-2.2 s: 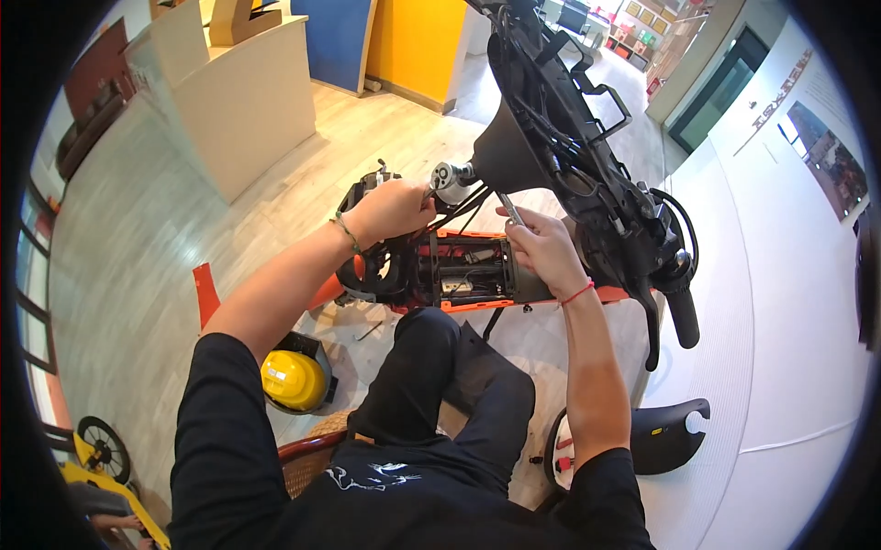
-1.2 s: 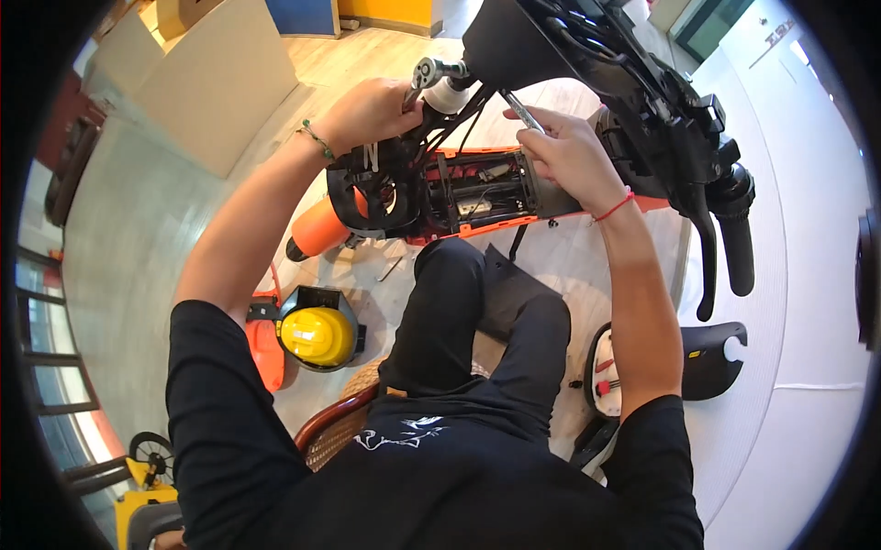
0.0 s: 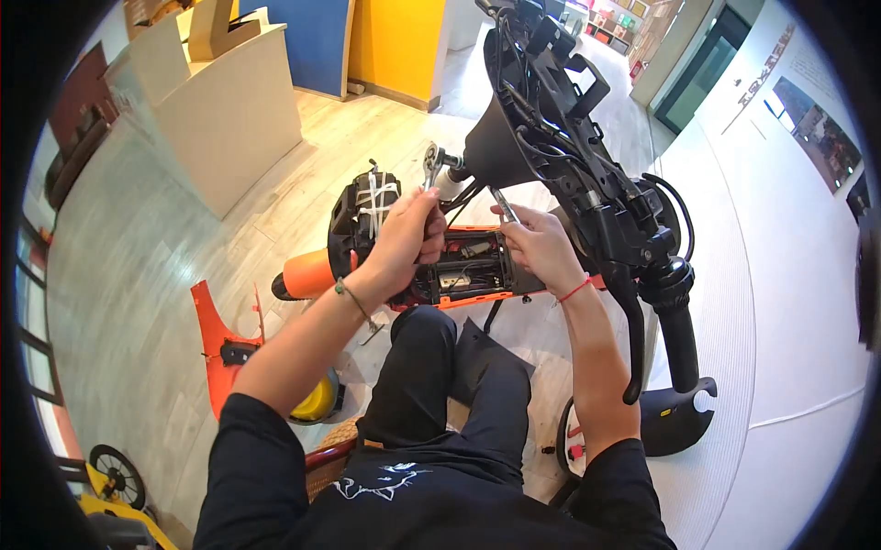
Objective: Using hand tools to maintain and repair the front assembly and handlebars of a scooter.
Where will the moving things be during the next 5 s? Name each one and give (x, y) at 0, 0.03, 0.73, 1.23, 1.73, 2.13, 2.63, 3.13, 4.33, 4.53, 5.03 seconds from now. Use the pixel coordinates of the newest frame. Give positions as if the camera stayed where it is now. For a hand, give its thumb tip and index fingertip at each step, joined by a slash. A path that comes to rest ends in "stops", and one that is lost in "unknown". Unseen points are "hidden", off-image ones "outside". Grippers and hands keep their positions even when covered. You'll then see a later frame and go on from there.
ratchet wrench with black and red handle: (427, 190) (432, 188) (468, 180) (432, 203) (425, 196) (428, 196) (445, 195) (434, 200) (426, 202) (438, 205) (456, 201)
silver combination wrench: (508, 212) (509, 212) (517, 224) (502, 215) (504, 209) (496, 209) (489, 212) (494, 212) (501, 214) stops
left hand: (438, 195)/(437, 210) (441, 193)/(441, 210) (472, 162)/(475, 175) (464, 205)/(454, 212) (455, 217)/(440, 219) (457, 198)/(448, 211) (470, 192)/(467, 203) (467, 207)/(451, 220) (427, 187)/(437, 213) (438, 183)/(449, 210) (459, 174)/(471, 198)
right hand: (505, 221)/(493, 212) (504, 222)/(493, 213) (503, 220)/(494, 220) (503, 224)/(489, 216) (500, 227)/(486, 214) (493, 222)/(479, 210) (489, 229)/(480, 213) (492, 234)/(481, 221) (499, 230)/(486, 219) unknown

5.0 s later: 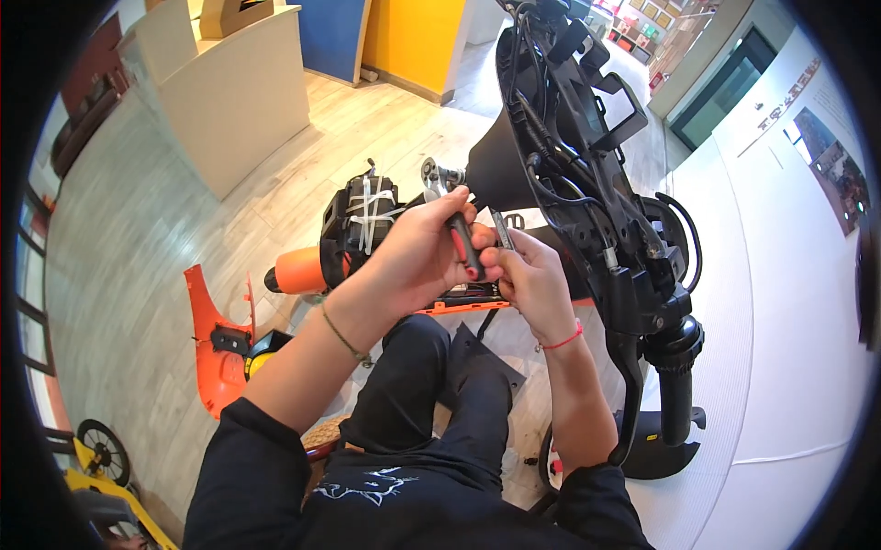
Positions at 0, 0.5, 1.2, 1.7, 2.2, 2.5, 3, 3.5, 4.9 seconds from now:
ratchet wrench with black and red handle: (454, 220) (441, 218) (441, 212) (426, 210) (420, 198) (427, 201) (419, 202) (419, 196) (434, 183)
left hand: (460, 190)/(471, 219) (466, 195)/(466, 225) (467, 212)/(462, 236) (445, 206)/(440, 224) (431, 194)/(421, 189) (445, 198)/(419, 190) (439, 198)/(418, 187) (439, 200)/(418, 182) (458, 192)/(443, 184)
right hand: (498, 251)/(483, 240) (496, 249)/(483, 232) (497, 249)/(485, 236) (499, 253)/(487, 239) (494, 248)/(482, 235) (493, 251)/(482, 236) (493, 255)/(484, 239) (490, 253)/(480, 241) (473, 233)/(474, 225)

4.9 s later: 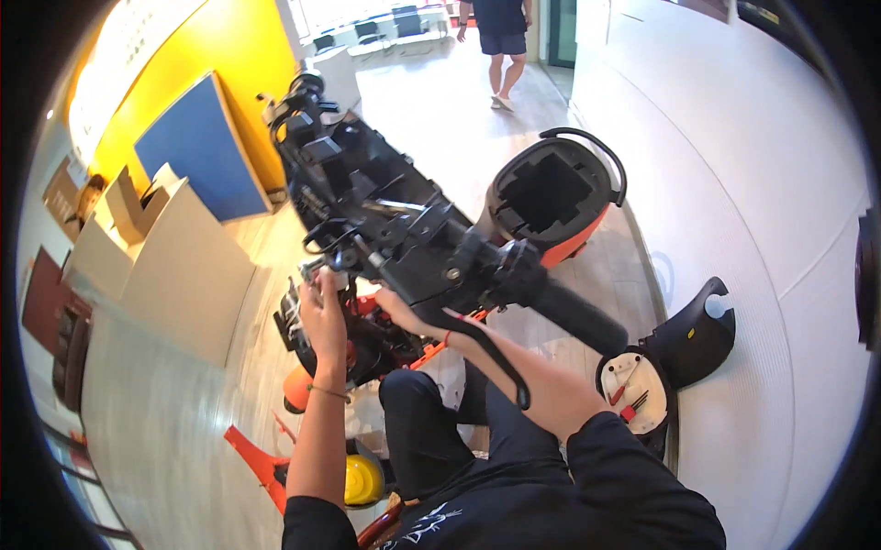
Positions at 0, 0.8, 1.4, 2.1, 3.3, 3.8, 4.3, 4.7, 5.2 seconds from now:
ratchet wrench with black and red handle: (311, 279) (291, 303) (297, 292) (296, 297) (289, 280) (285, 275) (281, 282) (293, 289) (292, 297)
left hand: (327, 275)/(322, 274) (315, 300)/(297, 288) (322, 293)/(302, 282) (323, 337)/(313, 302) (288, 282)/(288, 272) (291, 270)/(289, 271) (286, 263)/(285, 275) (296, 292)/(303, 307) (296, 302)/(300, 307)
right hand: (386, 287)/(383, 280) (410, 317)/(409, 310) (415, 299)/(415, 292) (449, 299)/(449, 292) (385, 309)/(372, 294) (376, 300)/(366, 291) stops

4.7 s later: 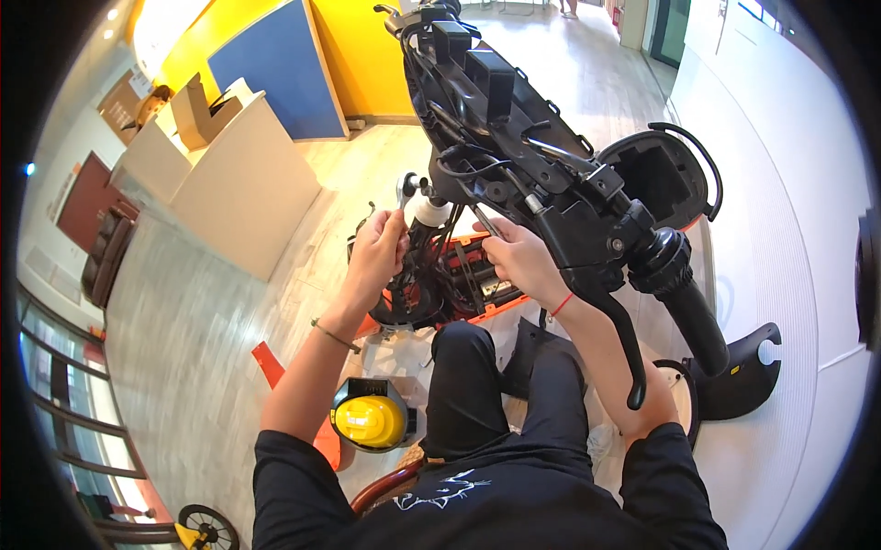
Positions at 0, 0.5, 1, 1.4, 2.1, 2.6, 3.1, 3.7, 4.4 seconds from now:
ratchet wrench with black and red handle: (399, 209) (397, 218) (420, 236) (434, 234) (423, 231) (413, 227) (412, 217) (408, 204) (420, 198)
left hand: (402, 213)/(405, 230) (401, 224)/(402, 230) (417, 216)/(421, 225) (431, 210)/(439, 221) (446, 218)/(447, 232) (392, 180)/(425, 207) (394, 183)/(413, 219) (402, 184)/(413, 208) (404, 170)/(411, 187)

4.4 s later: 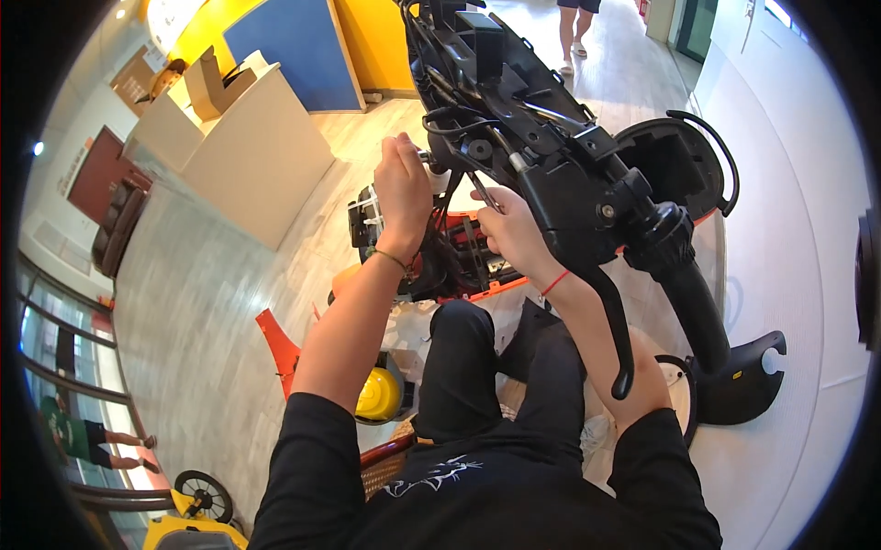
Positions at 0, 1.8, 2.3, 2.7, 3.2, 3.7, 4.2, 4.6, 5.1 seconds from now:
ratchet wrench with black and red handle: (418, 165) (416, 200) (405, 204) (429, 211) (416, 204) (407, 204) (428, 204) (430, 201) (420, 203)
silver combination wrench: (486, 194) (487, 195) (489, 194) (490, 193) (482, 192) (469, 190) (487, 192) (487, 189) (497, 210)
left hand: (403, 136)/(410, 154) (408, 146)/(405, 152) (400, 145)/(405, 153) (403, 136)/(423, 157) (398, 118)/(436, 134) (403, 113)/(434, 129) (419, 115)/(446, 131) stops
right hand: (483, 215)/(474, 198) (480, 208)/(471, 191) (487, 212)/(481, 196) (486, 209)/(476, 198) (481, 212)/(472, 202) (470, 216)/(461, 206) (486, 212)/(483, 200) (487, 209)/(495, 180) (800, 112)/(807, 114)

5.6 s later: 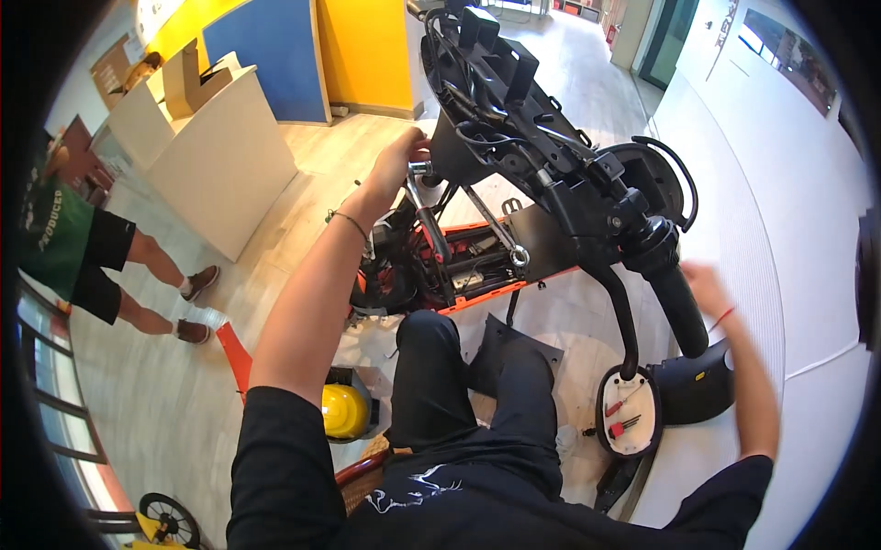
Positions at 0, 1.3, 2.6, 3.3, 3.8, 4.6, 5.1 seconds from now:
ratchet wrench with black and red handle: (425, 214) (420, 208) (421, 203) (407, 208) (408, 205) (419, 207) (419, 212)
silver combination wrench: (493, 224) (470, 202) (481, 200) (486, 207) (482, 202) (477, 202) hidden
left hand: (416, 129)/(434, 143) (394, 127)/(418, 140) (433, 194)/(435, 211) (431, 207)/(423, 228) (421, 204)/(417, 224) (415, 188)/(421, 206) (412, 185)/(419, 201)
right hand: (677, 277)/(676, 271) (467, 222)/(460, 212) (471, 204)/(480, 221) (477, 221)/(481, 223) (474, 213)/(472, 210) (476, 211)/(469, 211) (490, 203)/(489, 226)

